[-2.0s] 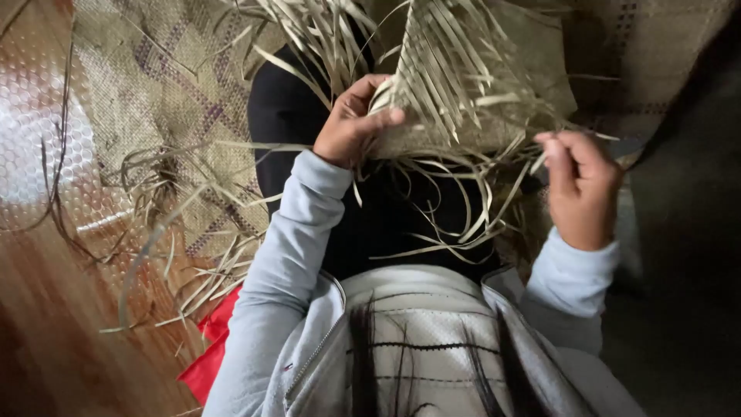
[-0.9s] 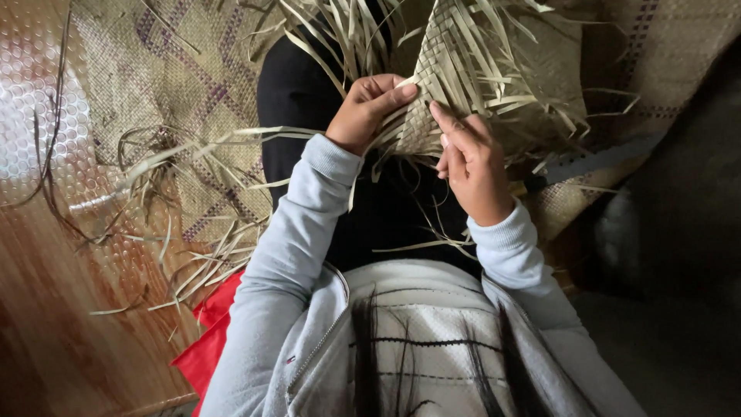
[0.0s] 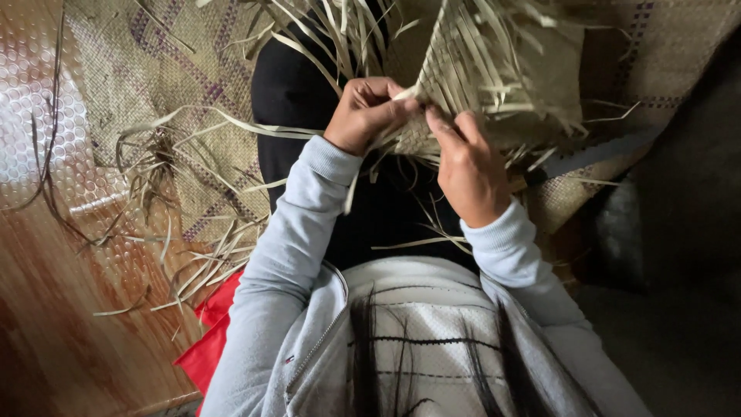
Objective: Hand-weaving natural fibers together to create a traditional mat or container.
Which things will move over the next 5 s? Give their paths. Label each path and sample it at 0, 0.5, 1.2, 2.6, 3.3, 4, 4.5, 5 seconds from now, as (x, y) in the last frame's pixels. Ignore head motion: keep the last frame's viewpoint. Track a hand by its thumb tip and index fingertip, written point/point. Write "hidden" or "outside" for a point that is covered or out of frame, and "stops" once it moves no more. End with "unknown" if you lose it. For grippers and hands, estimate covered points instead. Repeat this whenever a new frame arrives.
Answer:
right hand: (443, 137)/(428, 107) (450, 141)/(428, 109) (446, 140)/(432, 108) (437, 125)/(430, 106) (439, 122)/(437, 115) (440, 127)/(438, 123) stops

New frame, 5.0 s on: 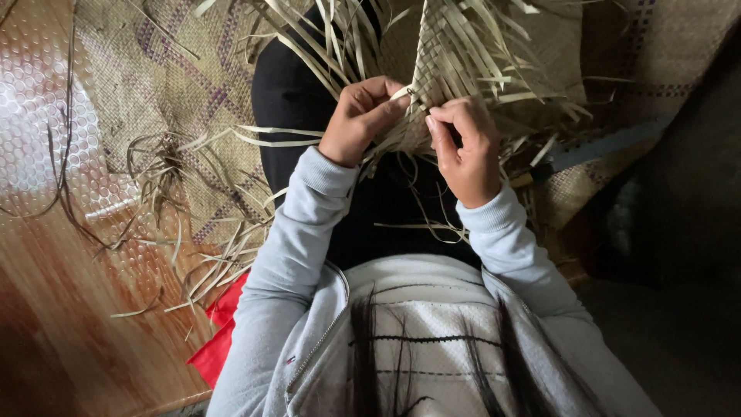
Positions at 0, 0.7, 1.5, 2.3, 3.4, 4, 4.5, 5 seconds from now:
black-handled weaving tool: hidden (431, 114) (433, 112) (429, 111) (436, 115) (434, 121) (435, 126) (436, 131)
left hand: (404, 103)/(408, 105) (412, 143)/(421, 135) (389, 94)/(393, 92) (400, 90)/(407, 88) (410, 94)/(412, 97) (417, 95)/(414, 102) (416, 108)/(405, 100) (409, 106)/(405, 109)
right hand: (430, 119)/(432, 116) (441, 112)/(431, 107) (431, 131)/(434, 125) (427, 133)/(432, 127) (433, 127)/(442, 111) (429, 129)/(432, 125) (429, 136)/(432, 126) (432, 135)/(428, 126)

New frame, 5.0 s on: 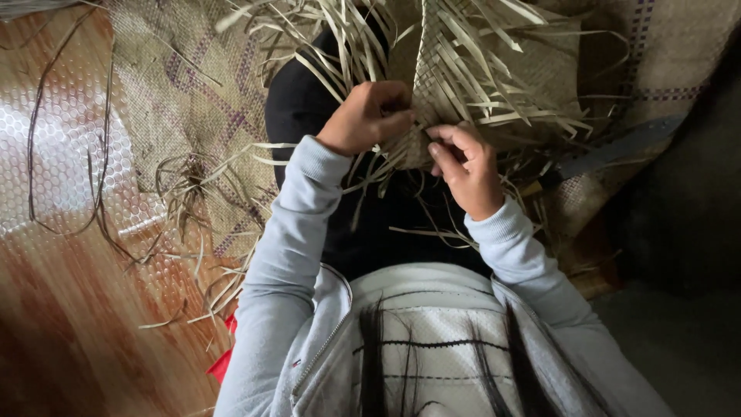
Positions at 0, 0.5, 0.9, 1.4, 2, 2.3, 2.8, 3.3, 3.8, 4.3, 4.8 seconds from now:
partly woven straw basket: (472, 76) (473, 75) (479, 75) (478, 76) (481, 74) (489, 78) (495, 78) (492, 77) (484, 76) (478, 73) (484, 75)
black-handled weaving tool: (438, 141) (446, 143) (453, 145) (459, 144) (488, 165) (485, 168) (479, 158) (486, 171) hidden hidden hidden
left hand: (410, 119)/(406, 122) (395, 93)/(396, 102) (412, 127)/(415, 93) (434, 136)/(419, 96) (417, 115)/(401, 73) (423, 111)/(421, 82) (433, 122)/(428, 80) (433, 104)/(427, 108) (401, 86)/(407, 90) (422, 109)/(416, 109) (434, 135)/(431, 124)
right hand: (434, 145)/(429, 136) (447, 164)/(429, 137) (435, 144)/(443, 135) (436, 138)/(439, 143) (461, 163)/(466, 168) (462, 175)/(465, 154) (449, 157)/(453, 154) (457, 169)/(457, 165) (478, 152)/(473, 145) (459, 153)/(471, 153) (449, 150)/(441, 129)

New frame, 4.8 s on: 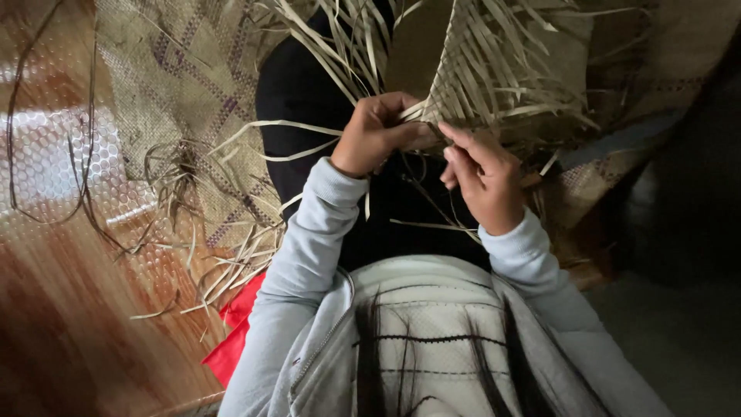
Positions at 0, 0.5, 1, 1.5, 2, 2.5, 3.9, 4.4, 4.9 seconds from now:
partly woven straw basket: (486, 70) (489, 72) (488, 74) (487, 76) (488, 76) (486, 77) (479, 72) (478, 81) (474, 86)
left hand: (434, 131)/(430, 119) (430, 129)/(421, 116) (421, 109)/(422, 115) (411, 100)/(412, 118) (422, 121)/(417, 120) (421, 121)/(422, 115) (417, 111)/(417, 111) (409, 111)/(422, 113) (403, 104)/(412, 111)

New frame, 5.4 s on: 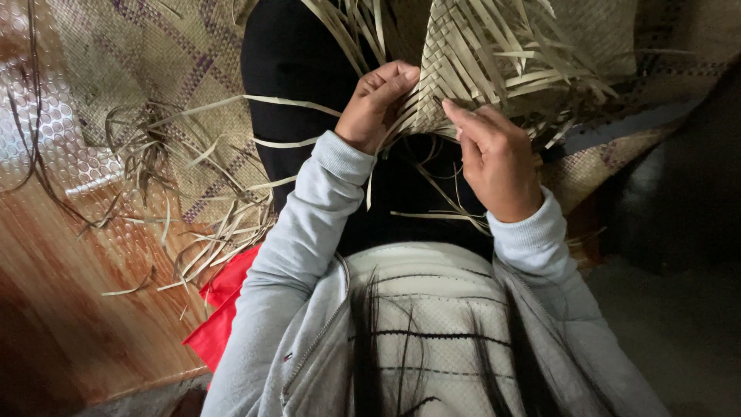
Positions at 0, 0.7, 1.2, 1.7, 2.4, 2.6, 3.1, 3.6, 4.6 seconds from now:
black-handled weaving tool: hidden hidden hidden hidden hidden (452, 117) (453, 118) (451, 124) (459, 153)
left hand: (410, 76)/(418, 84) (421, 94)/(417, 87) (423, 103)/(425, 92) (413, 93)/(421, 93) (418, 98)/(420, 96) (417, 93)/(421, 90) (414, 90)/(424, 80) (420, 103)/(428, 94) (419, 98)/(428, 93)
right hand: (464, 129)/(444, 102) (453, 127)/(438, 99) (455, 116)/(445, 99) (452, 117)/(445, 104) (446, 114)/(448, 110) (439, 127)/(448, 104) (448, 127)/(454, 112) (446, 112)/(464, 104) (476, 64)/(472, 65)

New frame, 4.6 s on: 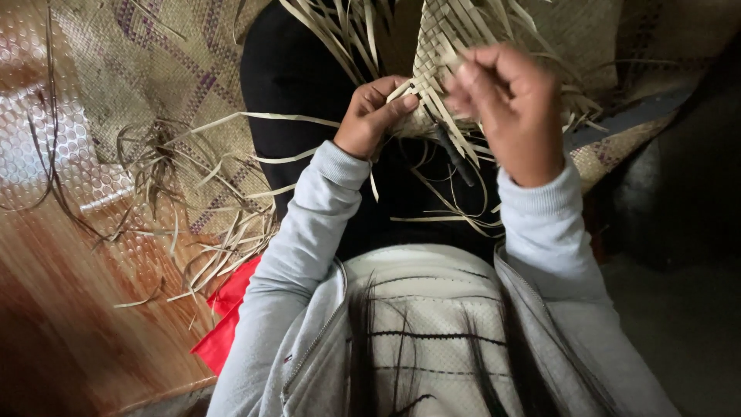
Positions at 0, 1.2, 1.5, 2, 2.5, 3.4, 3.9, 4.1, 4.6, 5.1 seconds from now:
black-handled weaving tool: (454, 153) (458, 156) (449, 128) stops
left hand: (412, 101)/(421, 95) (410, 103)/(418, 96) (411, 107)/(412, 94) (398, 101)/(394, 97) (420, 164)/(421, 166) (386, 114)/(393, 109) (408, 94)/(407, 87) (405, 88)/(410, 87) (413, 91)/(411, 89) (434, 109)/(422, 83)
right hand: (460, 64)/(457, 65) (514, 81)/(523, 58) (442, 134)/(453, 118) (437, 126)/(447, 118) (439, 133)/(450, 118) (437, 128)/(442, 115) (442, 135)/(450, 120) stops

